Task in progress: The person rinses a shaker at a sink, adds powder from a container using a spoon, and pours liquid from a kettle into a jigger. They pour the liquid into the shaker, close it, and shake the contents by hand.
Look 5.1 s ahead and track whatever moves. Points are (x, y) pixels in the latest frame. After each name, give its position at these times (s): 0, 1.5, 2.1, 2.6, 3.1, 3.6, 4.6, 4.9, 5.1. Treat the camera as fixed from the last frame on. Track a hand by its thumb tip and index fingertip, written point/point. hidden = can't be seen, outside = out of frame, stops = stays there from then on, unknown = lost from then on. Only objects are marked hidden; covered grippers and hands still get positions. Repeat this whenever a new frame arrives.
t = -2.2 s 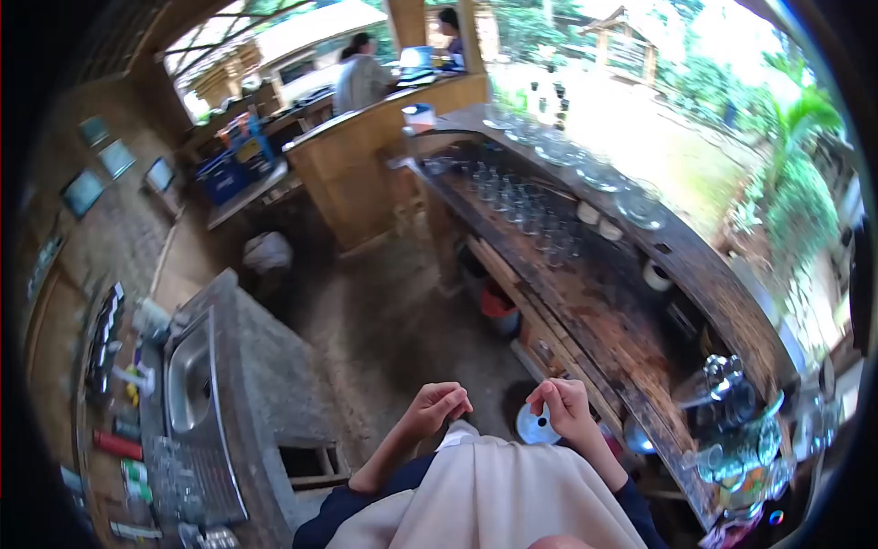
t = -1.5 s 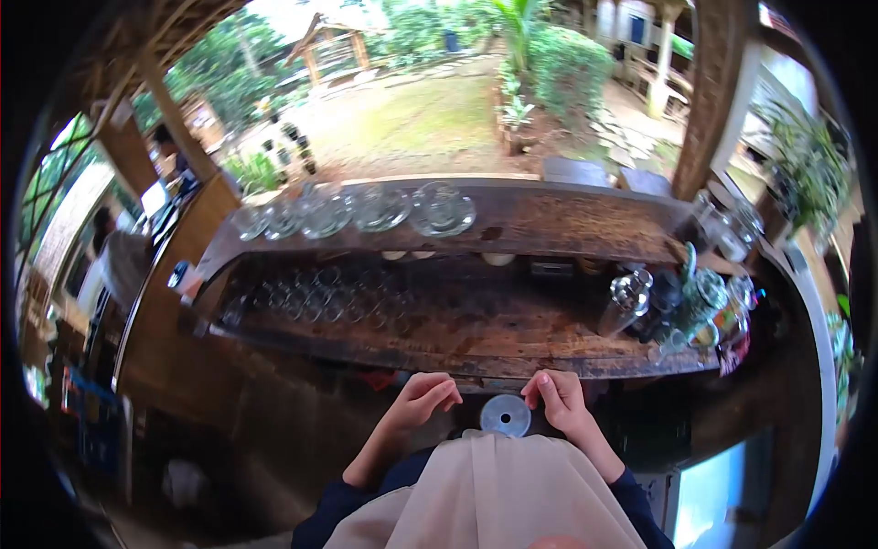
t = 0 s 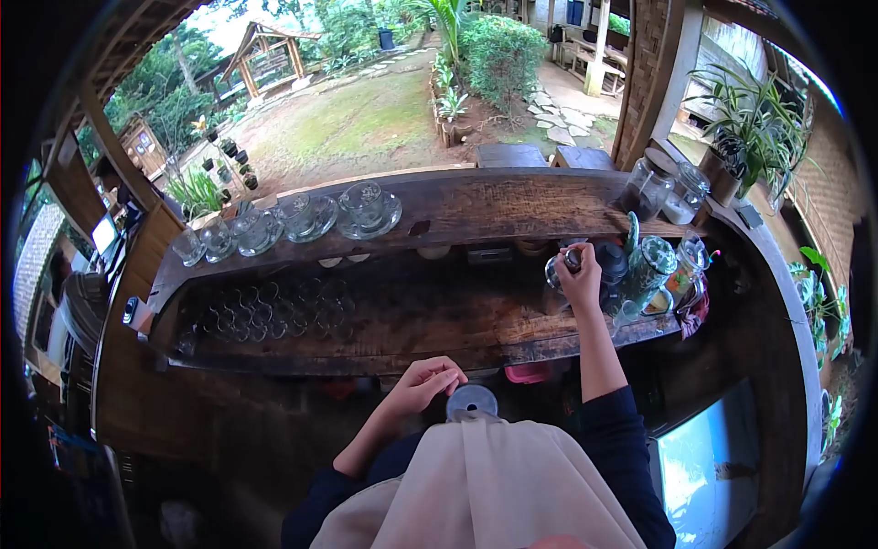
steel cocktail shaker cup: (556, 294) (435, 336) (437, 333) (436, 338) (436, 335) (463, 348) (467, 402) (462, 427) (423, 470)
domed steel shaker lid: (568, 264) (428, 308) (430, 305) (430, 308) (432, 310) (458, 323) (520, 448) (485, 427) (419, 481)
left hand: (454, 372)/(464, 382) (456, 346)/(410, 319) (459, 343)/(412, 316) (457, 346)/(425, 318) (456, 346)/(428, 324) (490, 368)/(460, 331) (496, 429)/(464, 386) (493, 462)/(454, 419) (457, 501)/(405, 466)
right hand: (559, 255)/(572, 249) (407, 313)/(425, 292) (407, 309)/(423, 297) (414, 305)/(420, 296) (415, 308)/(421, 298) (433, 330)/(447, 313) (497, 458)/(512, 440) (465, 436)/(470, 415) (403, 497)/(399, 472)

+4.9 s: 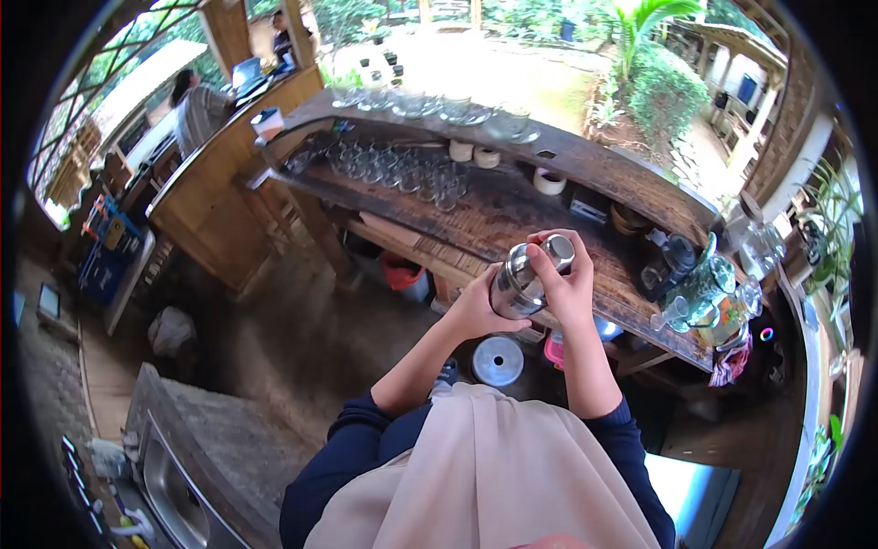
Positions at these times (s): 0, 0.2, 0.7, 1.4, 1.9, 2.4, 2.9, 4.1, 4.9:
steel cocktail shaker cup: (512, 295) (452, 314) (244, 331) (149, 423) (125, 424) (130, 458) (157, 508) (162, 504) (156, 498)
domed steel shaker lid: (546, 257) (475, 262) (231, 281) (122, 395) (102, 410) (111, 462) (144, 522) (155, 525) (154, 520)
left hand: (525, 324)/(515, 271) (476, 341)/(454, 284) (282, 341)/(250, 305) (170, 416)/(149, 417) (139, 416)/(130, 433) (128, 447)/(132, 473) (149, 506)/(162, 511) (158, 517)/(159, 509) (153, 523)/(161, 521)
right hand: (530, 247)/(540, 239) (457, 261)/(464, 246) (220, 292)/(223, 271) (119, 402)/(117, 396) (100, 414)/(99, 415) (106, 465)/(112, 469) (134, 509)/(131, 505) (150, 511)/(155, 511) (155, 494)/(141, 501)

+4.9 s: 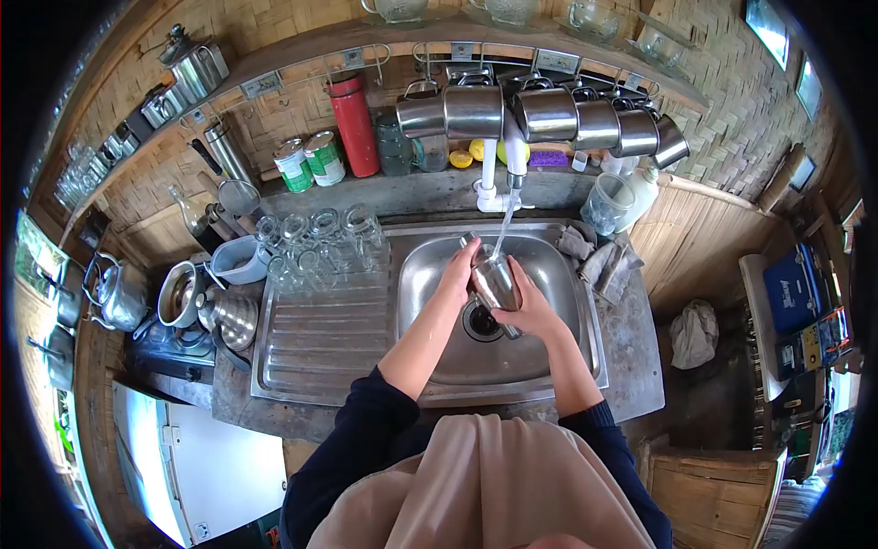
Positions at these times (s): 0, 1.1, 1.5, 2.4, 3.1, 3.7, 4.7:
steel cocktail shaker cup: (499, 294) (501, 289) (492, 273) (479, 275) (495, 307) (484, 318) (487, 319)
domed steel shaker lid: (476, 251) (478, 243) (467, 226) (455, 229) (502, 253) (490, 263) (493, 263)
left hand: (476, 239)/(479, 249) (501, 260)/(498, 258) (479, 246)/(481, 244) (470, 251)/(460, 245) (511, 290)/(486, 247) (499, 294)/(475, 259) (500, 297)/(476, 268)
right hand: (495, 315)/(512, 255) (493, 304)/(516, 251) (483, 305)/(495, 270) (473, 312)/(489, 293) (505, 255)/(510, 243) (503, 232)/(490, 235) (511, 195)/(514, 190)

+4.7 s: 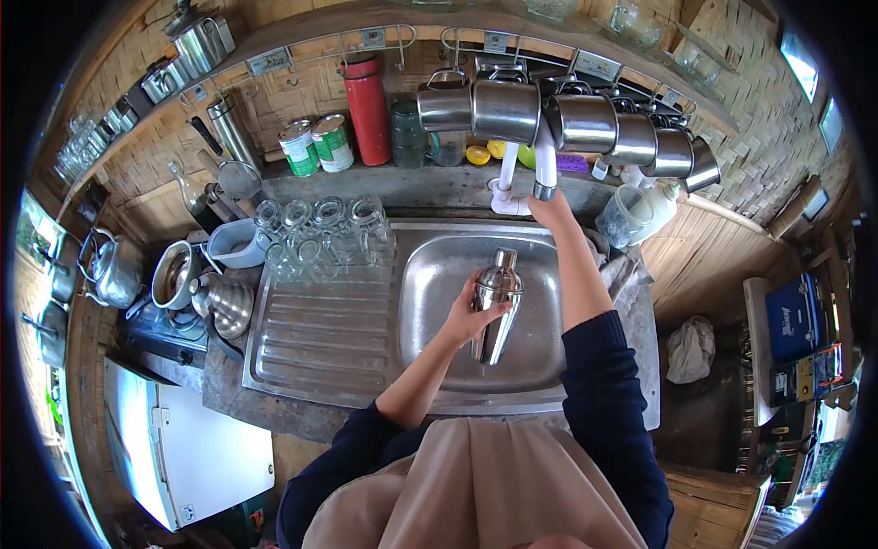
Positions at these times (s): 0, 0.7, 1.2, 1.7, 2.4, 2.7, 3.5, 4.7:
steel cocktail shaker cup: (492, 327) (490, 314) (503, 302) (495, 310) (506, 320) (500, 315) (502, 378) (647, 532)
domed steel shaker lid: (503, 269) (512, 266) (550, 296) (549, 291) (556, 371) (547, 342) (529, 468) outside
left hand: (509, 307)/(484, 272) (508, 318)/(491, 278) (456, 280)/(487, 278) (478, 290)/(491, 298) (492, 271)/(501, 270) (486, 282)/(496, 283) (487, 319)/(513, 306) (666, 471)/(673, 483)
right hand: (526, 197)/(530, 192) (495, 269)/(507, 248) (529, 293)/(551, 266) (533, 292)/(549, 275) (536, 359)/(563, 349) (531, 321)/(557, 300) (499, 452)/(533, 443) outside

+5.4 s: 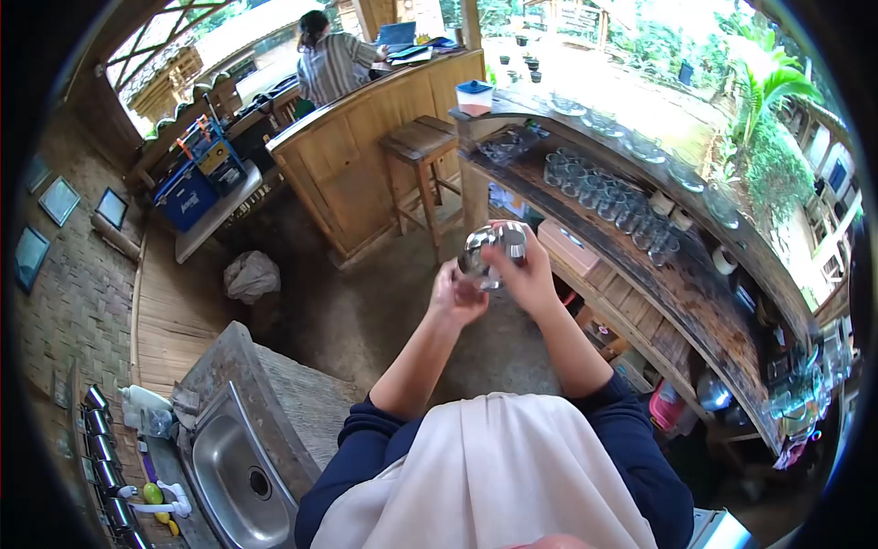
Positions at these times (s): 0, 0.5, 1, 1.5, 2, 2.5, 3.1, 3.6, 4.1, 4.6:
steel cocktail shaker cup: (475, 266) (547, 297) (602, 250) (608, 202) (605, 203) (614, 210) stops
domed steel shaker lid: (505, 243) (588, 276) (643, 231) (637, 181) (624, 182) (631, 191) stops
left hand: (451, 260)/(467, 262) (531, 279)/(545, 279) (579, 238)/(586, 242) (603, 235)/(616, 202) (609, 231)/(615, 205) (621, 237)/(620, 208) stops
right hand: (495, 254)/(504, 239) (571, 301)/(583, 274) (632, 228)/(640, 220) (630, 180)/(635, 174) (613, 180)/(622, 176) (619, 188)/(626, 184) stops

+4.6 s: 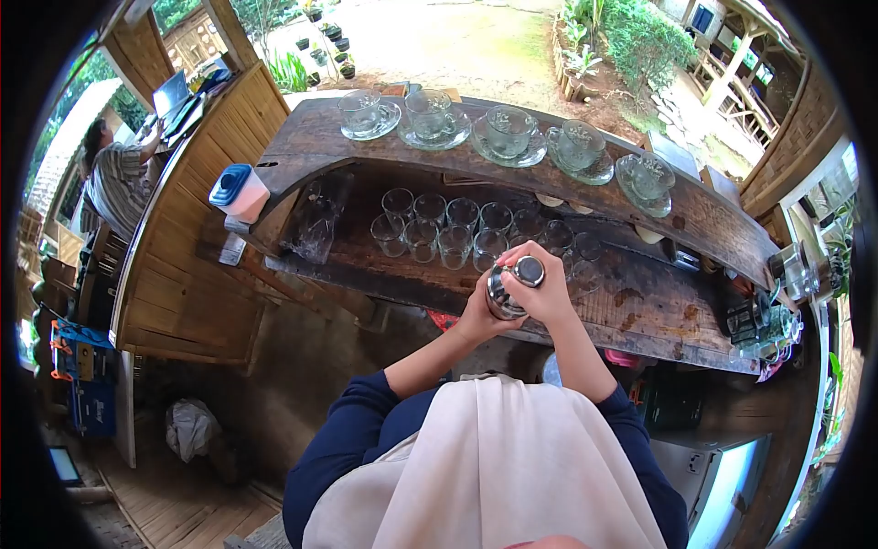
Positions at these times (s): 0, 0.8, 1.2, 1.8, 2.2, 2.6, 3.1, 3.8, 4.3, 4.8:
domed steel shaker lid: (523, 276) (523, 274) (521, 271) (524, 275) (526, 275) (524, 279) (526, 278) (554, 276) (611, 298) (616, 315)
right hand: (507, 277)/(511, 266) (509, 275)/(511, 264) (506, 272)/(508, 261) (512, 274)/(514, 265) (510, 277)/(513, 263) (512, 278)/(515, 269) (514, 277)/(517, 268) (545, 270)/(546, 261) (609, 291)/(615, 285) (618, 303)/(621, 301)

